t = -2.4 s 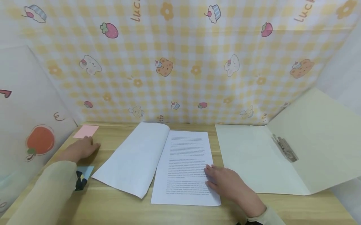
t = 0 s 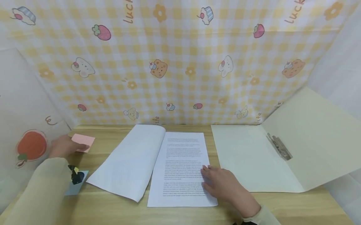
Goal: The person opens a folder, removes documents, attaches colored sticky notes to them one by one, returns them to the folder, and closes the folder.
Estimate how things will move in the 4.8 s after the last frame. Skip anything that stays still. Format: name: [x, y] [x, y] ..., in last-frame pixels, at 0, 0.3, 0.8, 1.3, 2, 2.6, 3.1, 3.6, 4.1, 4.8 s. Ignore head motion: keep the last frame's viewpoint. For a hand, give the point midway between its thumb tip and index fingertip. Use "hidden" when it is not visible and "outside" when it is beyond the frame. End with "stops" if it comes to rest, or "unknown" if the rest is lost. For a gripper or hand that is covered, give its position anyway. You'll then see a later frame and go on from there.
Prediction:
pink sticky note pad: [82, 142] [84, 142] [87, 137] [97, 138] [128, 144] [164, 155] [178, 159] [172, 166] [173, 166] [169, 172]
left hand: [74, 146] [78, 143] [84, 139] [92, 138] [127, 144] [164, 154] [179, 157] [173, 150] stops
right hand: [200, 180] [200, 179] [200, 180] [200, 180] [198, 177] [183, 161] [178, 160] [172, 167] stops

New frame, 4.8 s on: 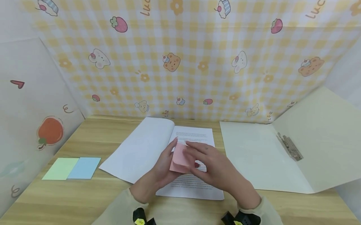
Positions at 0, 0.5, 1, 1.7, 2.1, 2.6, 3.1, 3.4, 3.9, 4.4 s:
pink sticky note pad: [180, 162] [184, 164] [189, 170] [192, 173] [194, 175] [196, 176] [197, 183] [192, 179] [159, 168] [109, 158]
single pink sticky note: [183, 155] [189, 152] [193, 152] [198, 154] [201, 154] [203, 153] [222, 138] [217, 140] [213, 142] [212, 142]
left hand: [184, 143] [187, 145] [196, 165] [200, 169] [202, 172] [203, 174] [204, 185] [200, 178] [161, 164] [107, 152]
right hand: [184, 160] [193, 154] [198, 151] [201, 150] [204, 150] [206, 147] [226, 133] [221, 135] [217, 139] [216, 139]

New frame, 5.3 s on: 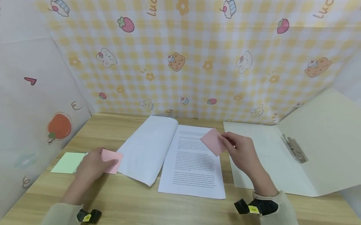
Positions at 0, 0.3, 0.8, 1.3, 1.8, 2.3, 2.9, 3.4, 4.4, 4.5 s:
single pink sticky note: [214, 142] [214, 142] [214, 143] [214, 143] [213, 141] [210, 144] [200, 145] [196, 146] stops
left hand: [106, 156] [106, 154] [109, 162] [110, 164] [130, 148] [174, 144] [191, 144] [189, 142] [187, 139] [186, 140]
right hand: [218, 140] [218, 140] [218, 140] [218, 140] [216, 140] [212, 144] [205, 149] [200, 153] [203, 143] [203, 142]

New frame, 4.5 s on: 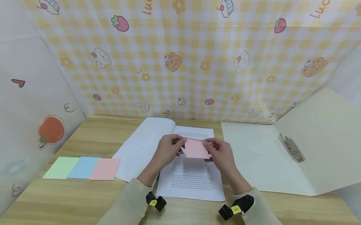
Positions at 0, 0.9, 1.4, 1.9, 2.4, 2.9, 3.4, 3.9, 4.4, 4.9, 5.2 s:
single pink sticky note: [196, 149] [191, 150] [190, 154] [185, 159] [183, 159] [184, 160] [185, 161] stops
left hand: [184, 141] [180, 145] [172, 147] [171, 151] [171, 153] [175, 162] [180, 163] stops
right hand: [201, 143] [196, 143] [194, 148] [191, 152] [189, 154] stops

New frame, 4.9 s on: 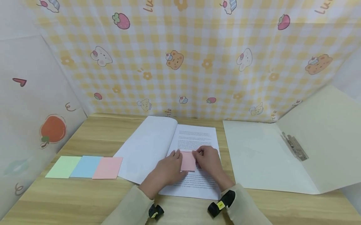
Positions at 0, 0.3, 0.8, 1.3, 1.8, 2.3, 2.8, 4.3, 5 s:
left hand: [183, 164] [182, 165] [182, 165] [181, 164] [181, 164] [181, 165] [182, 165] [128, 145] [129, 149]
right hand: [192, 155] [191, 155] [182, 156] [176, 159] [179, 161] [193, 162] [194, 164] [212, 166] [212, 166]

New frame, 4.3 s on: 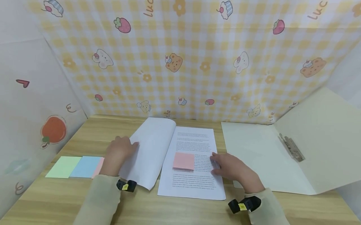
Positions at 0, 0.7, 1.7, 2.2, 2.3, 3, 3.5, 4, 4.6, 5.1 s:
pink sticky note pad: [99, 167] [99, 167] [99, 167] [99, 167] [120, 168] [118, 168] [122, 173] [117, 178] stops
white printed sheets with green and blue notes: [146, 152] [148, 151] [152, 154] [152, 154] [152, 153] [154, 147] [157, 147] [171, 149] [185, 152] [191, 152]
left hand: [128, 146] [129, 149] [134, 153] [134, 152] [133, 152] [137, 141] [145, 139] [161, 145] [180, 151] [189, 154]
right hand: [210, 167] [210, 166] [210, 166] [210, 167] [210, 167] [210, 167] [210, 167] [209, 164] [201, 153] [191, 156]

